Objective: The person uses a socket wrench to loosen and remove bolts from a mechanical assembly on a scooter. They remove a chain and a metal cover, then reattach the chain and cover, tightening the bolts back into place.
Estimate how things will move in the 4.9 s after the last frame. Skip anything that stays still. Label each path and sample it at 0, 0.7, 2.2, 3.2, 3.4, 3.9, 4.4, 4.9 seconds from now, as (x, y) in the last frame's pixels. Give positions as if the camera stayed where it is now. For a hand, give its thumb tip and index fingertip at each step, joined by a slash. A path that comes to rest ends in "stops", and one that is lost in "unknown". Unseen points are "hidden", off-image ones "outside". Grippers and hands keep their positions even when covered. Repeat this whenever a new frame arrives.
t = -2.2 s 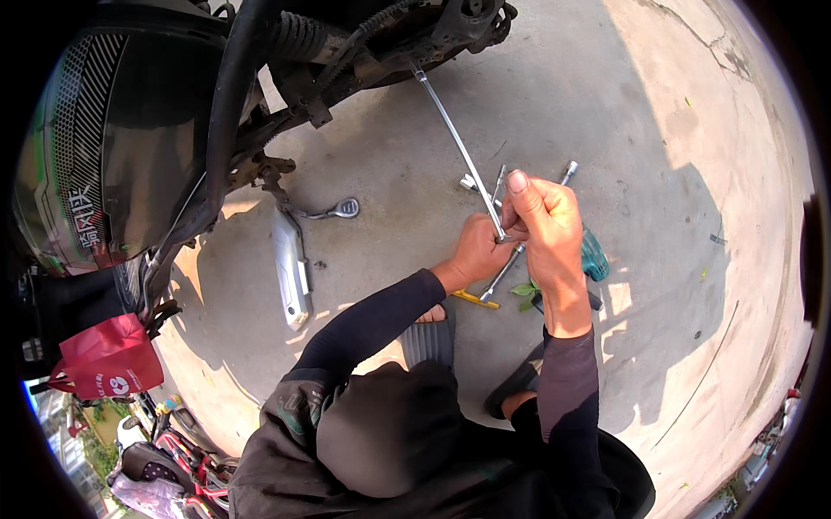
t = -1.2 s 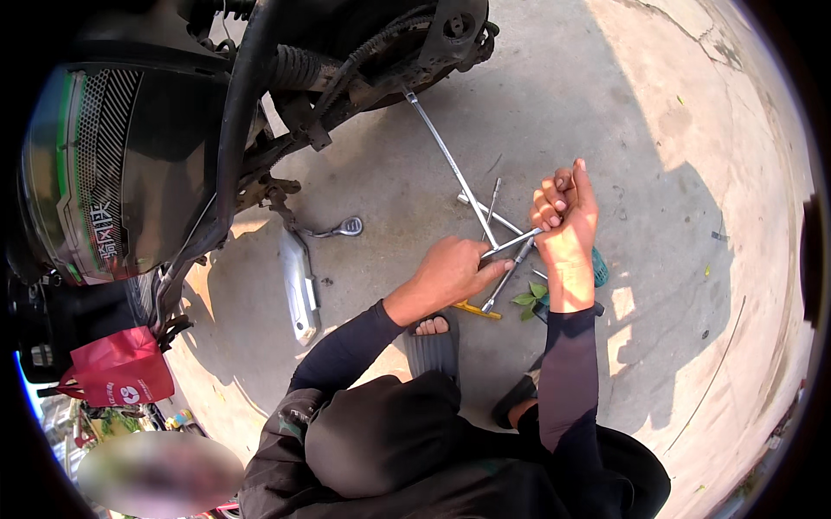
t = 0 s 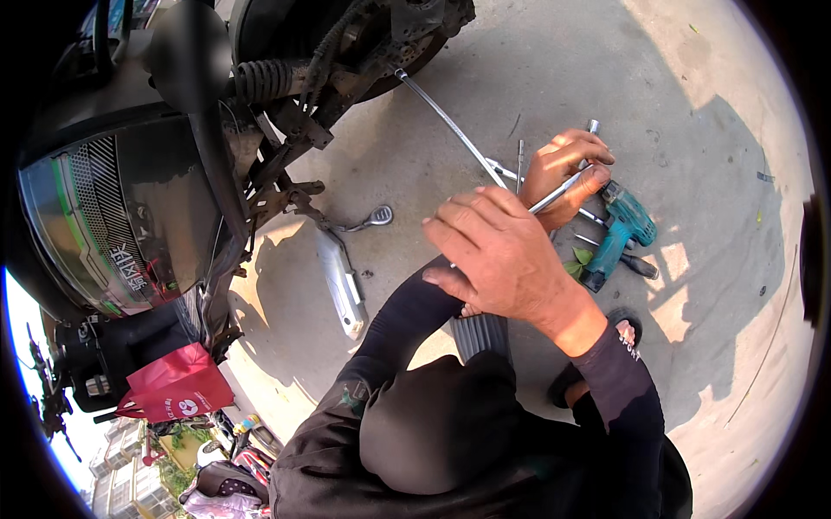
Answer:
silver T-handle socket wrench: (475, 152) (472, 160) (481, 163) (476, 164) (482, 160) (475, 149) (474, 150) (493, 159)
left hand: (608, 171)/(607, 162) (587, 190)/(586, 174) (403, 78)/(428, 83) (389, 68)/(408, 72) (392, 68)/(412, 67) (398, 67)/(414, 64) (394, 63)/(409, 55) (392, 67)/(405, 61)
right hand: (431, 264)/(440, 229) (382, 301)/(415, 275) (495, 220)/(497, 192) (542, 202)/(491, 191) (501, 168)/(490, 183) (473, 169)/(489, 183) (461, 157)/(475, 173) (498, 174)/(505, 181)

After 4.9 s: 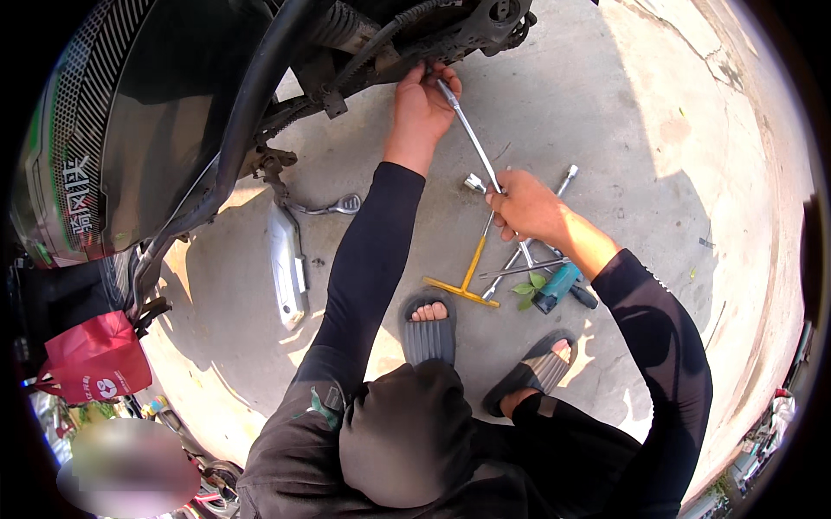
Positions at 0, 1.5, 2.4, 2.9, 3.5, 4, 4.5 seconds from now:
silver T-handle socket wrench: (493, 179) (498, 225) (567, 213) (565, 175) (540, 148) (523, 138) (519, 140)
left hand: (419, 62)/(436, 61) outside (507, 5)/outside outside outside (565, 4)/outside (542, 214)/(511, 214)
right hand: (496, 194)/(498, 201) (485, 268)/(482, 218) (568, 193)/(545, 207) (578, 204)/(551, 179) (552, 168)/(528, 148) (536, 156)/(511, 139) (575, 164)/(540, 153)

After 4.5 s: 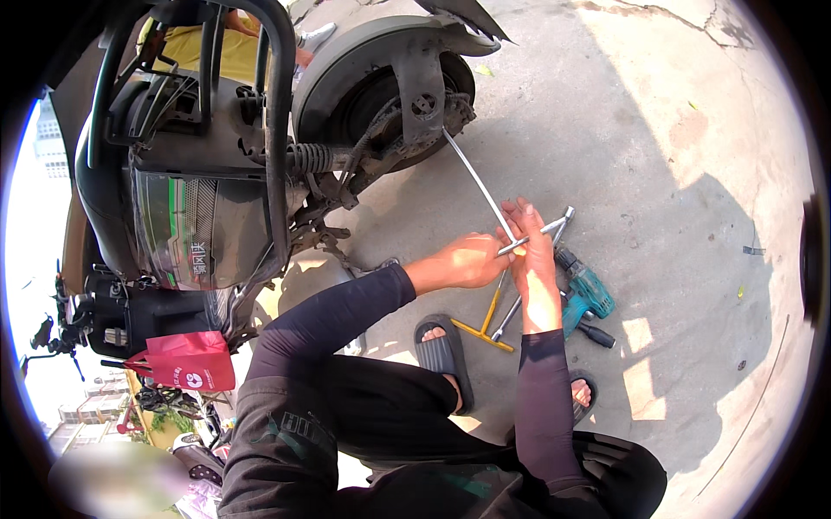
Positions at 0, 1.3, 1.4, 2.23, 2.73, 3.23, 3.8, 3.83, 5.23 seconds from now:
silver T-handle socket wrench: (488, 199) (521, 198) (530, 196) (494, 201) (496, 203) (499, 192) stops
left hand: (512, 259)/(493, 262) (528, 260)/(521, 264) (541, 260)/(532, 266) (525, 201)/(521, 193) (493, 232)/(516, 261) (501, 179)/(515, 203) (496, 173)/(503, 195) (496, 171)/(503, 192) (489, 155)/(498, 166)
right hand: (544, 206)/(521, 203) (585, 205)/(589, 212) (591, 203)/(593, 210) (590, 248)/(564, 253) (526, 228)/(515, 228) (529, 249)/(551, 227) (497, 262)/(494, 250) (489, 271)/(487, 262) (504, 267)/(496, 261)

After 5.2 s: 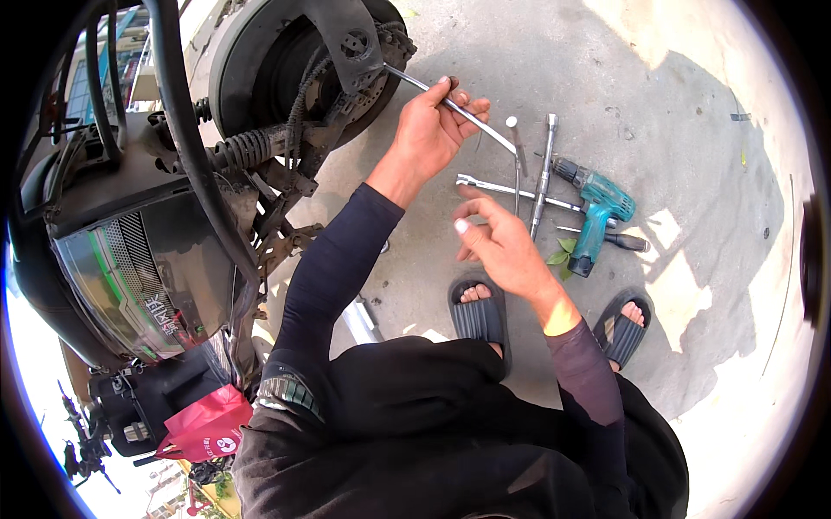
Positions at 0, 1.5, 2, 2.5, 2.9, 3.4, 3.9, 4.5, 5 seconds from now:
silver T-handle socket wrench: (467, 115) (482, 102) (479, 101) (484, 105) (506, 126) (534, 285) (530, 240) (486, 154) (468, 141)
small dark bolt: hidden hidden hidden hidden (396, 80) (386, 285) (391, 272) stops
left hand: (444, 80)/(459, 87) (411, 62)/(411, 56) (413, 64)/(403, 50) (411, 63)/(406, 48) (411, 91)/(420, 85) (399, 272)/(400, 278) (423, 279)/(411, 284) (422, 117)/(453, 125) (421, 87)/(430, 96)
right hand: (511, 192)/(497, 190) (493, 124)/(518, 119) (496, 121)/(512, 118) (491, 124)/(517, 126) (536, 153)/(546, 154) (542, 290)/(557, 286) (565, 270)/(554, 249) (523, 162)/(498, 163) (498, 159)/(480, 162)

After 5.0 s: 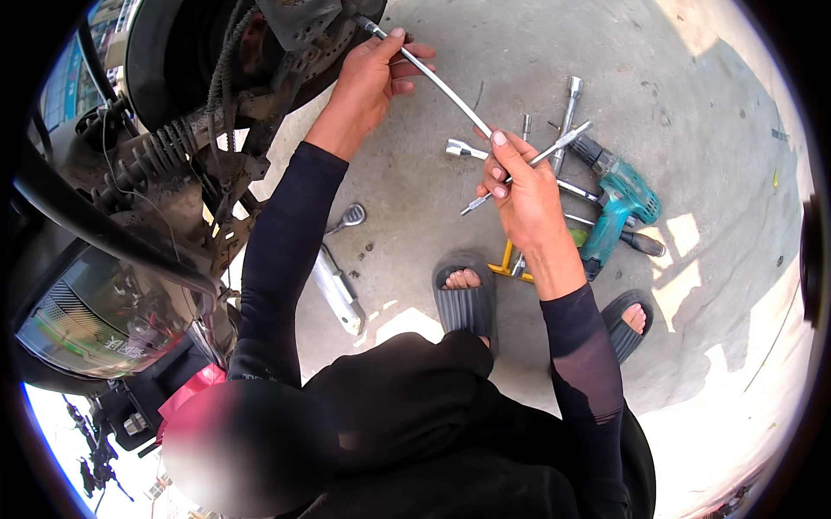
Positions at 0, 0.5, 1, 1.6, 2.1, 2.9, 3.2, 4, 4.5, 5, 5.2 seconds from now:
silver T-handle socket wrench: (461, 105) (448, 87) (469, 89) (465, 84) (398, 106) (463, 109) (484, 110) (484, 120) (474, 122) (469, 116) (473, 110)
left hand: (400, 33)/(413, 44) (529, 194)/(518, 196) (563, 150)/(535, 164) (560, 149)/(543, 158) (579, 103)/(612, 92) (449, 134)/(495, 161) (477, 79)/(495, 105) (485, 85)/(507, 96) (474, 73)/(487, 78) (462, 63)/(477, 68) (451, 53)/(469, 56)
right hand: (501, 134)/(476, 133) (496, 112)/(503, 105) (600, 46)/(599, 63) (603, 45)/(608, 68) (406, 208)/(429, 168) (513, 146)/(509, 126) (546, 158)/(558, 117) (521, 136)/(497, 128) (546, 153)/(514, 145) (569, 161)/(552, 145) (464, 226)/(473, 169)

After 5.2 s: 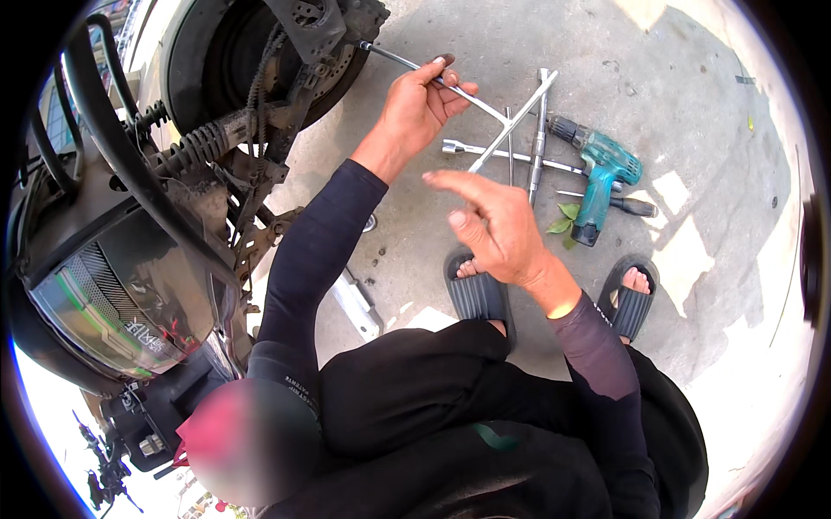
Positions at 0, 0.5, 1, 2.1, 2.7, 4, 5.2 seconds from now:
silver T-handle socket wrench: (456, 90) (456, 96) (437, 106) (439, 112) (446, 95) (496, 199) (496, 199)
black brake caliper with hose: (366, 18) (366, 18) hidden hidden hidden (362, 7) (440, 91)
left hand: (436, 61)/(451, 62) (413, 48)/(427, 49) (367, 46)/(393, 41) (359, 38)/(360, 36) (361, 36)/(363, 37) (364, 97)/(337, 85) (307, 63)/(296, 64)
right hand: (464, 190)/(465, 146) (508, 177)/(501, 147) (504, 107)/(463, 131) (463, 116)/(479, 122) (486, 102)/(492, 108) (365, 41)/outside (445, 111)/(468, 82)

